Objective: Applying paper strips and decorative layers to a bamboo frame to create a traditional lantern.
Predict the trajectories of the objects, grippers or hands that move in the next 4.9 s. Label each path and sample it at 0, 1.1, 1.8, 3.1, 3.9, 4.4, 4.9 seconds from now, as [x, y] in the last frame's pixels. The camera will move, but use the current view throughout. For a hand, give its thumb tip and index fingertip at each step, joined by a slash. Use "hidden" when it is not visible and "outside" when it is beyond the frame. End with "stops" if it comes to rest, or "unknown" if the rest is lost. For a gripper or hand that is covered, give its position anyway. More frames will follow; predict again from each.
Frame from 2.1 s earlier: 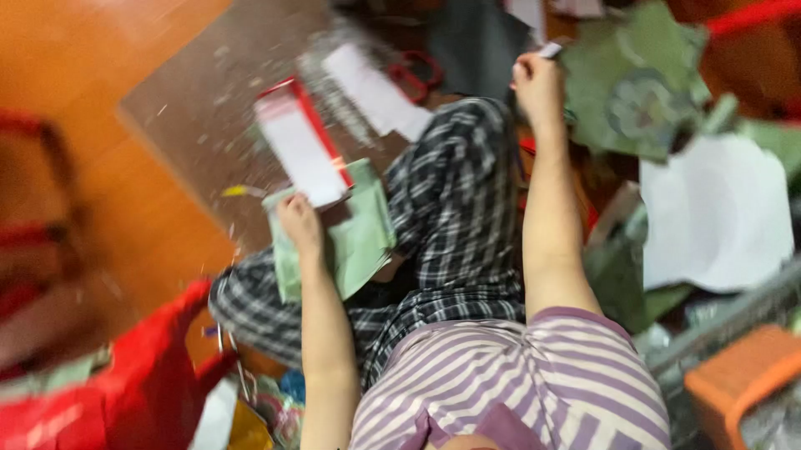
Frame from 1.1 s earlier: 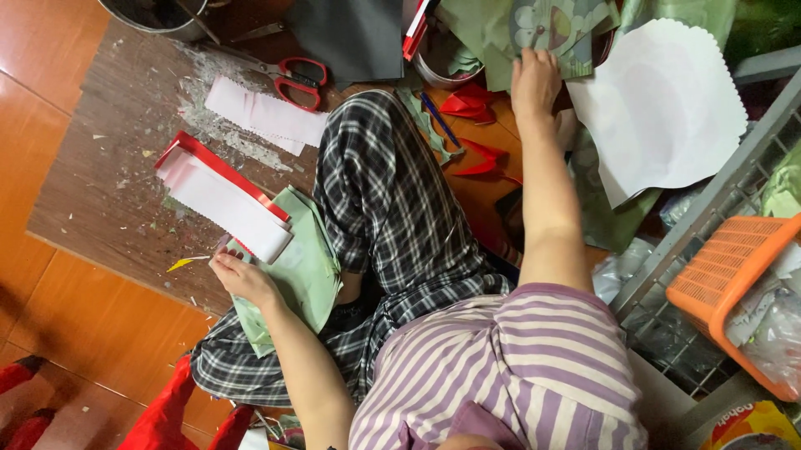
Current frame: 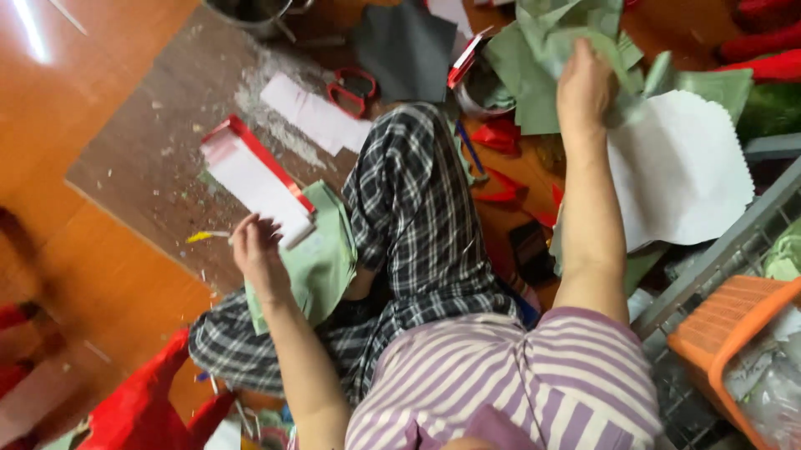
green cartoon-printed paper: [578, 44] [503, 115] [328, 194] [196, 257] [168, 249] [207, 257] [216, 242]
left hand: [247, 224]/[251, 214] [406, 186]/[398, 156] [320, 225]/[299, 202] [217, 287]/[205, 275] [215, 284]/[199, 277] [224, 306]/[222, 290] [223, 253]/[201, 264]
right hand: [580, 50]/[578, 24] [593, 43]/[595, 34] [423, 68]/[391, 52] [252, 170]/[239, 171] [258, 153]/[241, 147] [279, 153]/[265, 160] [267, 160]/[223, 109]

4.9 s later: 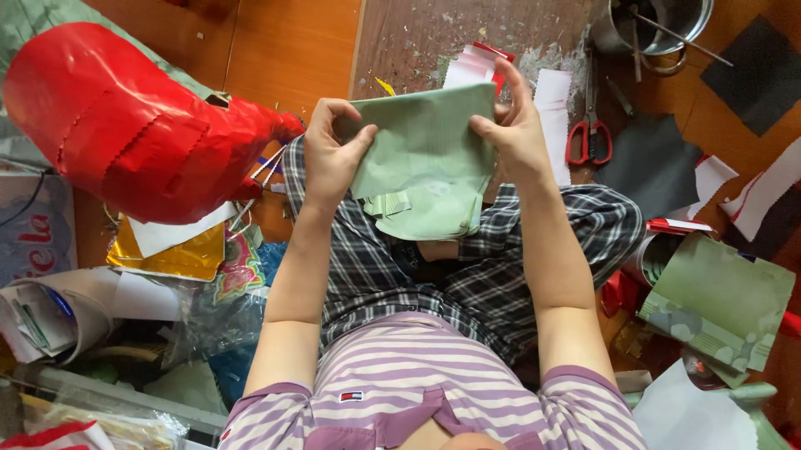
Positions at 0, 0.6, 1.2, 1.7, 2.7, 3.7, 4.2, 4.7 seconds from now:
green cartoon-printed paper: [423, 140] [418, 82] [395, 54] [371, 11] [433, 94] [339, 126] [351, 164] [371, 153]
red-handled scissors: [589, 129] [589, 129] [563, 114] [431, 191] [440, 197] [417, 222] [409, 223] [489, 130]
left hand: [375, 129]/[356, 116] [387, 102]/[384, 89] [367, 85]/[366, 74] [336, 60]/[333, 47] [394, 117]/[397, 105] [325, 129]/[334, 120] [338, 172]/[344, 165] [365, 157]/[370, 157]
right hand: [478, 122]/[503, 58] [555, 110]/[564, 101] [556, 135]/[594, 98] [422, 204]/[427, 188] [418, 187]/[420, 167] [437, 242]/[397, 214] [439, 226]/[393, 225] [477, 141]/[484, 125]

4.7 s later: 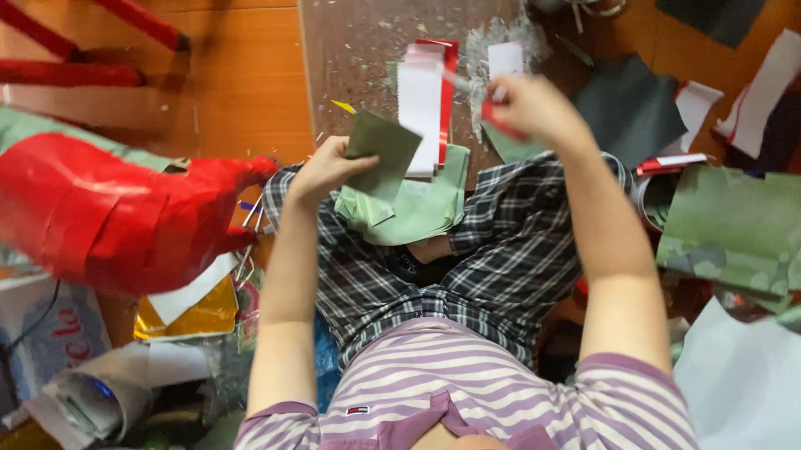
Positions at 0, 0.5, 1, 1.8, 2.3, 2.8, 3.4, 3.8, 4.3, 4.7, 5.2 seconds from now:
green cartoon-printed paper: [380, 155] [409, 131] [395, 122] [389, 115] stops
green paper square: hidden hidden [617, 81] [584, 67] stops
red-handled scissors: [491, 100] [566, 53] stops
pair of wooden glue sticks: hidden hidden hidden outside [492, 50] [377, 122] [387, 120] [399, 144] [419, 144] [426, 119] [396, 111]
left hand: [376, 161]/[381, 160] [408, 138]/[408, 133] [387, 125]/[392, 123] [382, 125]/[382, 114] [396, 129]/[391, 108] [394, 126]/[398, 118] [395, 128]/[401, 121] [385, 119]/[395, 113] [383, 122]/[395, 115] [385, 123]/[397, 114] [392, 125]/[397, 119]
right hand: [482, 114]/[485, 97] [462, 96]/[464, 61] [553, 83]/[556, 75] outside [534, 101]/[525, 84] [440, 149]/[410, 126] [448, 150]/[419, 124] [447, 178]/[436, 156] [466, 176]/[455, 155] [473, 159]/[469, 140] [443, 136]/[441, 130]

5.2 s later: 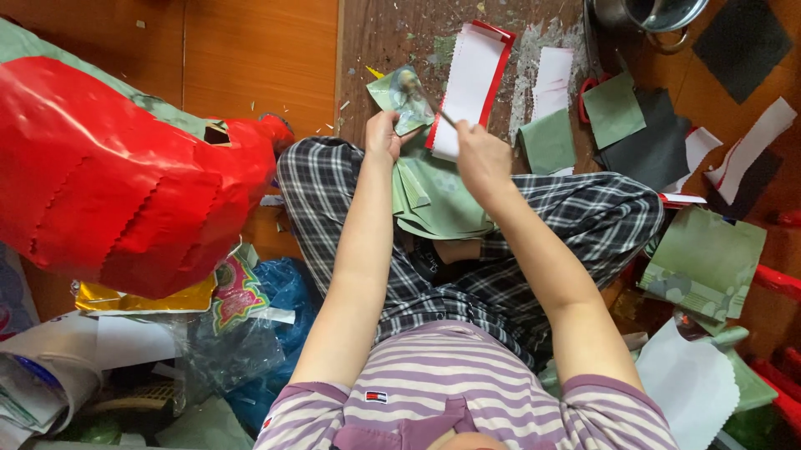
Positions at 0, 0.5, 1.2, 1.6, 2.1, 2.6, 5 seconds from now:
green cartoon-printed paper: [400, 99] [400, 102] [401, 101] [399, 103] [385, 73] [360, 34] outside
pair of wooden glue sticks: [434, 106] [450, 85] [461, 125] [472, 40] outside [684, 8] [684, 8]
left hand: [397, 112]/[403, 108] [396, 112]/[403, 107] [399, 119]/[400, 108] [395, 118]/[394, 111] [380, 74]/[383, 74] [359, 63]/[366, 53] outside
right hand: [465, 141]/[464, 135] [472, 125]/[478, 118] [493, 166]/[495, 153] [501, 83]/[497, 75] [661, 17]/outside outside [440, 32]/[436, 33]

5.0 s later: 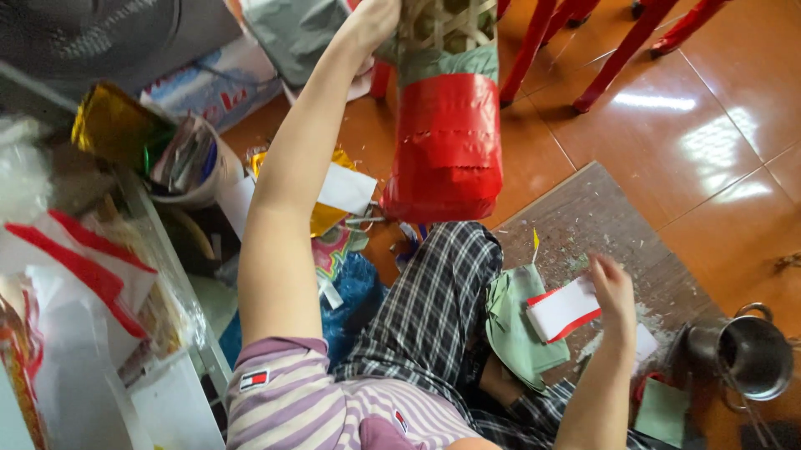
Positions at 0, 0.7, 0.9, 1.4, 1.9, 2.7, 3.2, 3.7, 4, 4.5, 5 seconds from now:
green paper square: [661, 411] [661, 411] [661, 411] [661, 411] [661, 411] [661, 411] [661, 411] [667, 447] [712, 369] [667, 325] [597, 292]
pair of wooden glue sticks: [741, 400] [741, 400] [741, 400] [741, 400] hidden hidden hidden hidden hidden hidden [721, 416]
bamboo frame with red paper: [447, 106] [452, 94] [444, 98] [453, 96] [446, 141] stops
left hand: outside [375, 12]/outside [385, 14]/outside [405, 9]/outside [412, 6]/outside [516, 276]/[518, 267] [535, 274]/[535, 271] [533, 273]/[533, 272] [558, 277]/[559, 277] [563, 295]/[566, 289] [527, 278]/[533, 272]
right hand: [591, 260]/[585, 259] [477, 144]/[480, 103] [474, 142]/[475, 101] [476, 142]/[475, 104] [501, 160]/[530, 116] [568, 345]/[570, 354] [567, 365]/[594, 381] [620, 427]/[631, 432] [636, 359]/[642, 348] [588, 326]/[593, 312] outside/[725, 449]

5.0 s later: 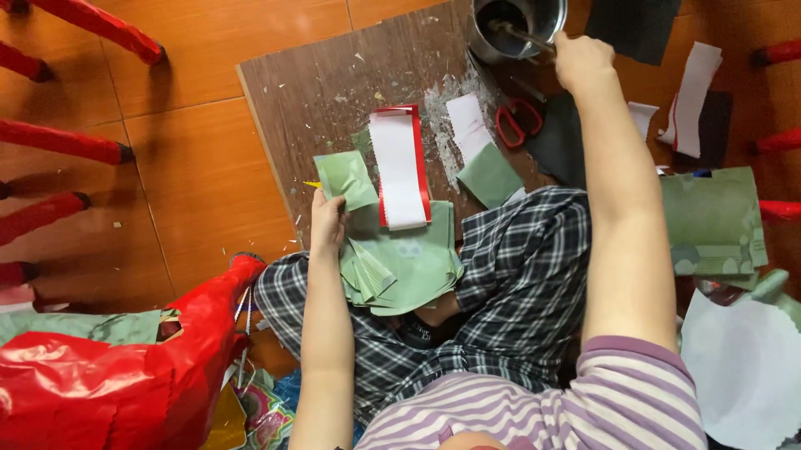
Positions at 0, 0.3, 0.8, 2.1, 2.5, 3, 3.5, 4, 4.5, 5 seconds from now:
green paper square: [345, 180] [348, 185] [336, 191] [331, 190] [334, 189] [333, 190] [321, 188] [310, 198] [221, 311] outside
pair of wooden glue sticks: [528, 39] [523, 31] [416, 153] [352, 213] [335, 199] [319, 206] [486, 64] [496, 61] [496, 61] hidden
left hand: [343, 195]/[338, 183] [344, 199]/[340, 185] [344, 194]/[347, 184] [341, 188]/[349, 179] [340, 189]/[350, 181] [339, 189]/[349, 182] [329, 183]/[340, 174] [316, 181]/[333, 173] [271, 257]/[221, 224] outside
right hand: [562, 54]/[565, 39] [548, 52]/[548, 47] [472, 175]/[460, 161] [418, 223]/[403, 203] [400, 210]/[380, 191] [388, 210]/[372, 190] [514, 52]/[499, 62] [366, 185]/[349, 146] [292, 213]/[285, 211] [36, 290]/[77, 275]

